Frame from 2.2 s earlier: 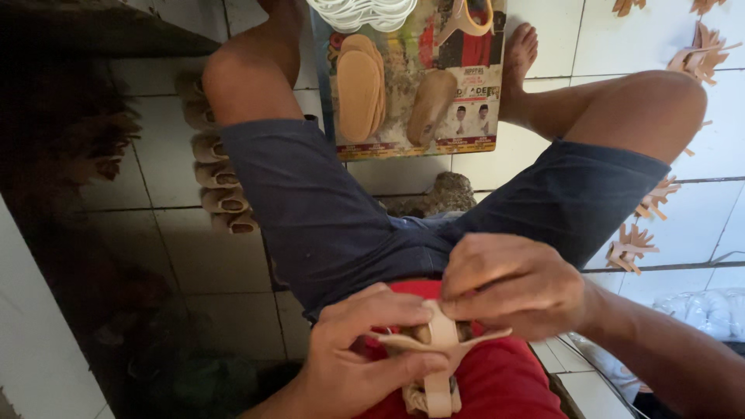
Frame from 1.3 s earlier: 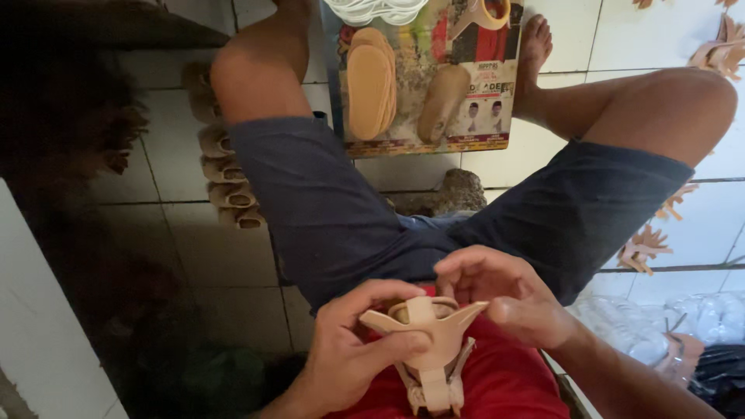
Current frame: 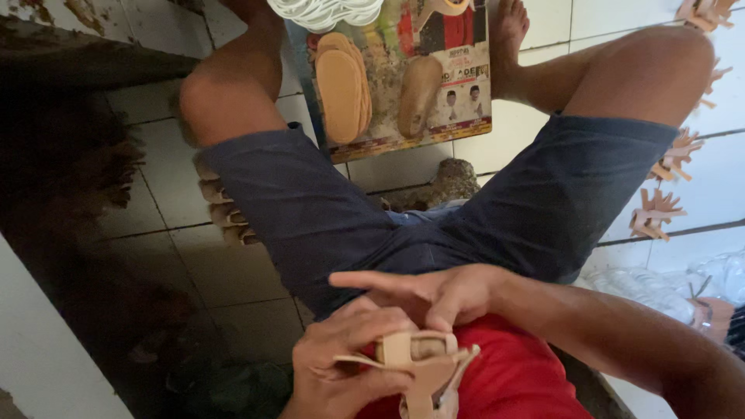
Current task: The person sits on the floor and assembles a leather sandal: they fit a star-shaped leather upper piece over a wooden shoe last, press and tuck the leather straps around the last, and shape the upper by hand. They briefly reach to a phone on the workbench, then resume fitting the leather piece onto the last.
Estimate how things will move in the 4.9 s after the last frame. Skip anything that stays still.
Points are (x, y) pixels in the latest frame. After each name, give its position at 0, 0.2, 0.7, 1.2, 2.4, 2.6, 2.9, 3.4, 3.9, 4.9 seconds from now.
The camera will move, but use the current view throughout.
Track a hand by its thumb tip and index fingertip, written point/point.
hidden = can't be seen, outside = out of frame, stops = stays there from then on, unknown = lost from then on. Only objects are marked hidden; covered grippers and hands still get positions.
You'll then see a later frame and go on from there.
small tan leather sandal on a last: (424, 370) (423, 350) (425, 349) (448, 386) (465, 365) (445, 344) (438, 355) (447, 384) (437, 348) (393, 205)
left hand: (412, 382)/(405, 318) (415, 347)/(408, 297) (418, 351)/(409, 294) (431, 400)/(441, 358) (441, 334)/(498, 248) (418, 307)/(433, 264) (408, 330)/(411, 330) (442, 371)/(474, 294) (416, 339)/(415, 309) (379, 206)/(364, 171)
right hand: (435, 331)/(328, 282) (464, 316)/(415, 273) (438, 291)/(441, 298) (463, 348)/(372, 278) (517, 361)/(477, 299) (480, 335)/(459, 235) (469, 348)/(449, 227) (484, 402)/(470, 268) (454, 331)/(441, 218) (425, 250)/(445, 189)

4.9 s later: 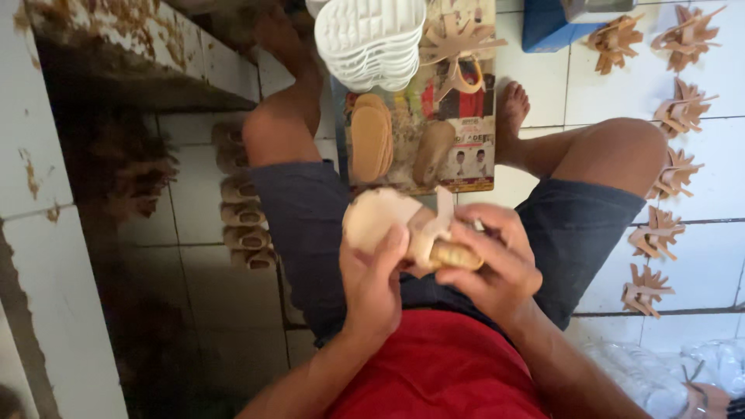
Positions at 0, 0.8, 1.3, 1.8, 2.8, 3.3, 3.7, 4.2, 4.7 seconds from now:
small tan leather sandal on a last: (407, 233) (418, 185) (435, 148) (331, 203) (345, 203) (358, 222) (365, 227) (378, 209) (365, 182)
left hand: (395, 232)/(385, 203) (432, 221)/(399, 195) (426, 208)/(403, 199) (339, 201)/(333, 196) (348, 225)/(336, 209) (350, 252)/(339, 244) (353, 256)/(334, 246) (356, 245)/(334, 239) (320, 234)/(368, 212)
right hand: (431, 275)/(454, 223) (456, 207)/(460, 184) (465, 194)/(463, 186) (340, 205)/(334, 194) (348, 215)/(334, 179) (354, 242)/(355, 205) (351, 211)/(343, 200) (387, 184)/(356, 159) (343, 142)/(339, 158)

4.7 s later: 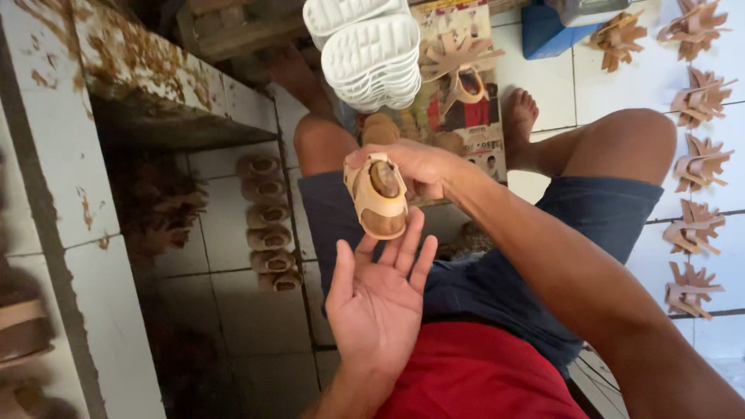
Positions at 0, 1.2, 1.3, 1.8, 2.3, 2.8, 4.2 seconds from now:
small tan leather sandal on a last: (378, 196) (380, 206) (369, 212) (376, 216) (371, 225) (372, 230) (427, 186)
left hand: (338, 245)/(382, 221) (370, 243)/(351, 235) (369, 242)/(350, 227) (371, 242)/(343, 240) (371, 248)/(348, 243) (373, 252)/(360, 238) (389, 191)/(443, 179)
right hand: (355, 159)/(353, 175) (392, 224)/(369, 167) (376, 215)/(351, 178) (362, 203)/(357, 193) (395, 232)/(371, 215) (363, 226)/(355, 206) (431, 138)/(408, 151)

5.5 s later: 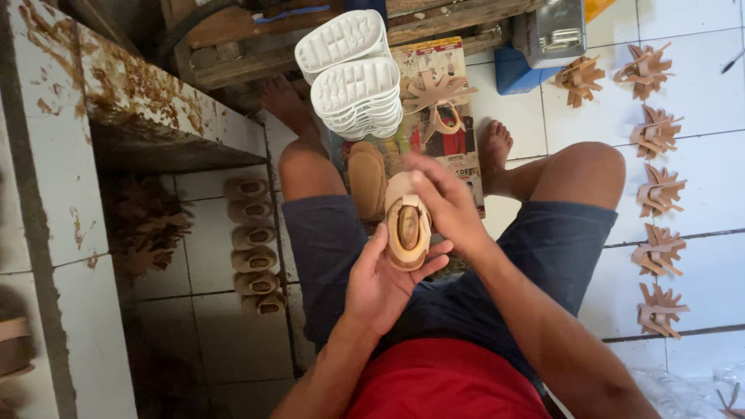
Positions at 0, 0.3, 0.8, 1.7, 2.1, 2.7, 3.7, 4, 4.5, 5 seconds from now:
small tan leather sandal on a last: (406, 223) (393, 210) (388, 223) (406, 212) (391, 206) (391, 205) (383, 222) (354, 229) (358, 240) (327, 284)
left hand: (379, 225)/(419, 211) (363, 219)/(396, 199) (363, 228)/(390, 209) (403, 262)/(394, 204) (396, 253)/(385, 190) (410, 243)/(389, 182) (376, 236)/(373, 193) (344, 229)/(349, 205) (365, 242)/(360, 226) (305, 285)/(325, 249)
right hand: (414, 177)/(402, 161) (421, 244)/(415, 216) (417, 250)/(406, 222) (405, 297)/(395, 199) (390, 283)/(388, 184) (394, 280)/(395, 181) (397, 218)/(385, 183) (369, 216)/(348, 191) (375, 236)/(363, 221) (400, 214)/(384, 201)

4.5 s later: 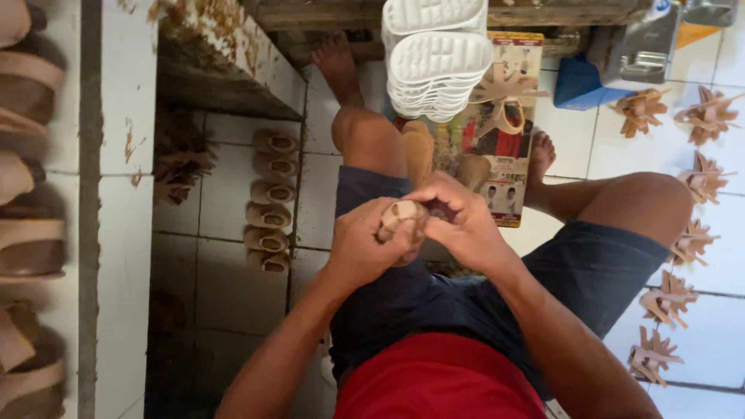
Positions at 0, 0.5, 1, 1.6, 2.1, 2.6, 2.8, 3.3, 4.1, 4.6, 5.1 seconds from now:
small tan leather sandal on a last: (400, 221) (374, 253) hidden hidden hidden hidden hidden hidden hidden hidden hidden
left hand: (408, 224)/(405, 206) (337, 254)/(361, 222) (238, 284)/(247, 276) (243, 212)/(240, 209) (376, 131)/(358, 119) (381, 130)/(363, 122) (382, 131)/(363, 122) (382, 131)/(365, 123) (383, 131)/(367, 122) (383, 129)/(366, 122) (374, 130)/(359, 116)
right hand: (418, 221)/(410, 202) (446, 204)/(431, 187) (516, 235)/(515, 226) (511, 118)/(524, 97) outside outside outside outside outside outside (479, 143)/(483, 136)

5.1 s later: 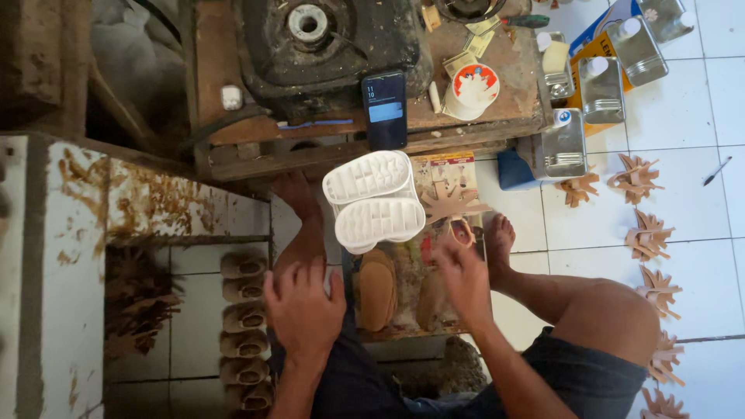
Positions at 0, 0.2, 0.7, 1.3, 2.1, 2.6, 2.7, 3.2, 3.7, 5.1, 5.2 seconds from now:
bare wooden shoe last: (430, 299) (433, 296) (432, 289) (432, 292) (417, 322) (446, 349) (442, 350) (332, 304) (332, 323) stops
tan insole: (374, 294) (374, 294) (379, 281) (349, 324) (384, 302) (421, 335) (417, 333) (377, 315) (351, 304) stops
left hand: (335, 273)/(318, 261) (375, 292)/(362, 271) (375, 291)/(360, 271) (338, 306)/(365, 306) (442, 353)/(382, 302) (482, 418)/(418, 304) (477, 415)/(414, 304) (323, 336)/(299, 261) (297, 349)/(322, 274) (300, 346)/(328, 274) (304, 338)/(328, 269)
right hand: (438, 256)/(441, 247) (429, 309)/(440, 285) (413, 315)/(432, 281) (416, 319)/(421, 277) (438, 369)/(450, 325) (449, 370)/(475, 337) (450, 374)/(474, 340) (461, 276)/(461, 254) (421, 136)/(424, 121) (412, 123)/(416, 122) (418, 131)/(421, 127)

